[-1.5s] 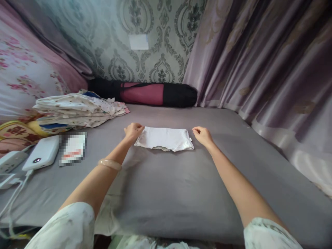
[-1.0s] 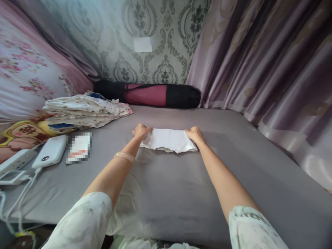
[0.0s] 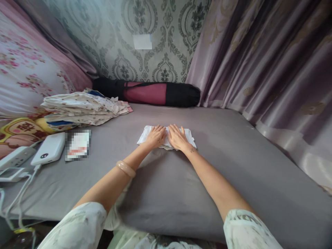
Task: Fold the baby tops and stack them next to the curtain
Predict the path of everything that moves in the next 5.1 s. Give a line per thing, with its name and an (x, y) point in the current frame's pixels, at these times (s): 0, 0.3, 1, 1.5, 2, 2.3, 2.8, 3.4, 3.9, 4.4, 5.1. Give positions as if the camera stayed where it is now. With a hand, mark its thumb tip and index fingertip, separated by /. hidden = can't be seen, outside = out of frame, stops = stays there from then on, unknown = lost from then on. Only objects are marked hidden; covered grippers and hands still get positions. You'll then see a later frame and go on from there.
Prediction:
right hand: (170, 133)/(167, 127) (168, 136)/(166, 129) (170, 135)/(169, 129) (173, 134)/(173, 129) (179, 133)/(180, 128) (181, 135)/(182, 130) (176, 135)/(176, 130) (167, 135)/(168, 129) (163, 134)/(165, 128) (160, 134)/(161, 129) (151, 134)/(152, 129)

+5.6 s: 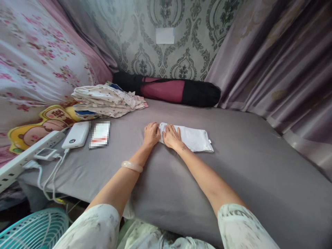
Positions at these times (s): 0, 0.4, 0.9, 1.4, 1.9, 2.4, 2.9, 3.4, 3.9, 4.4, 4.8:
left hand: (157, 128)/(161, 126) (157, 124)/(160, 125) (162, 131)/(165, 126) (167, 134)/(171, 130) (168, 135)/(171, 131) (168, 135)/(171, 131) (168, 135)/(171, 131) (168, 135)/(171, 130) (163, 127)/(161, 126) (164, 130)/(160, 130) (168, 124)/(167, 121)
right hand: (164, 132)/(165, 126) (160, 131)/(161, 125) (166, 133)/(167, 126) (174, 133)/(174, 127) (179, 132)/(181, 127) (184, 133)/(186, 128) (188, 134)/(190, 130) (198, 138)/(199, 132) (211, 134)/(208, 137) (202, 137)/(202, 134) (206, 138)/(207, 136)

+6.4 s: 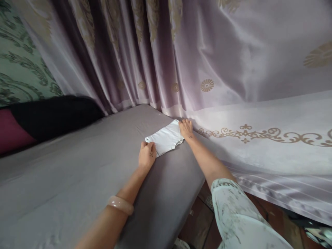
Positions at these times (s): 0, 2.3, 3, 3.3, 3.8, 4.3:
plain white folded baby top: (166, 138) (151, 149) stops
left hand: (154, 146)/(155, 144) outside outside outside unknown
right hand: (182, 125)/(179, 124) (126, 149)/(129, 142) (67, 188)/(72, 174) (67, 189)/(72, 175) stops

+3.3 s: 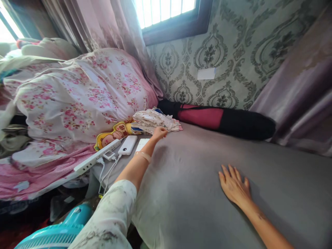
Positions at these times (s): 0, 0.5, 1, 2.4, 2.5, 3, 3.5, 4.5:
white patterned baby top with hippo print: (150, 116) (150, 116) (152, 116) (215, 148) (216, 149) (232, 165) (237, 183) (231, 181)
left hand: (168, 133)/(168, 134) (142, 115)/(141, 114) (146, 110)/(146, 110) (234, 130)/(227, 131) (238, 133)/(231, 133) (232, 153)/(227, 139) (242, 172)/(243, 170) (234, 161)/(230, 166)
right hand: (221, 174)/(222, 166) (221, 174)/(222, 166) (221, 174)/(222, 166) (228, 165)/(228, 157) (233, 164)/(227, 160) (277, 164)/(271, 168) (262, 183)/(272, 195) (243, 173)/(241, 173)

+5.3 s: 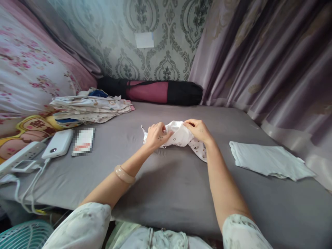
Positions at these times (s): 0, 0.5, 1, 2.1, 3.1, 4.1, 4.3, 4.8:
white patterned baby top with hippo print: (178, 136) (174, 133) (146, 135) (160, 109) (169, 104) (172, 107) (170, 110) (166, 148)
left hand: (171, 132)/(165, 132) (155, 121)/(154, 123) (142, 109)/(139, 110) (140, 81)/(140, 83) (149, 76)/(148, 78) (153, 84)/(152, 85) (149, 84)/(150, 86) (150, 106)/(149, 108)
right hand: (184, 124)/(182, 126) (188, 119)/(185, 122) (188, 110)/(186, 117) (201, 92)/(197, 96) (202, 82)/(198, 86) (202, 81)/(198, 88) (203, 85)/(198, 90) (190, 112)/(193, 116)

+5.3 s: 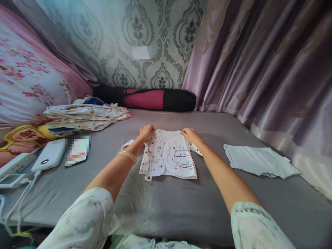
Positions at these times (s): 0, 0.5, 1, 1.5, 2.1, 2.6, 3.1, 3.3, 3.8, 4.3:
white patterned baby top with hippo print: (168, 154) (168, 137) (168, 137) (168, 137) (168, 137) (170, 133) stops
left hand: (154, 130)/(154, 131) (157, 126)/(155, 126) (157, 120)/(155, 119) (163, 128)/(161, 123) (171, 126)/(172, 123) (182, 129)/(183, 127) (182, 130)/(183, 126) stops
right hand: (182, 133)/(182, 135) (180, 128)/(181, 129) (179, 123)/(179, 124) (173, 128)/(175, 124) (200, 136)/(201, 134) (203, 139)/(202, 137) (214, 136)/(209, 135) (209, 134)/(210, 134) (210, 131)/(209, 129) (209, 133)/(210, 131)

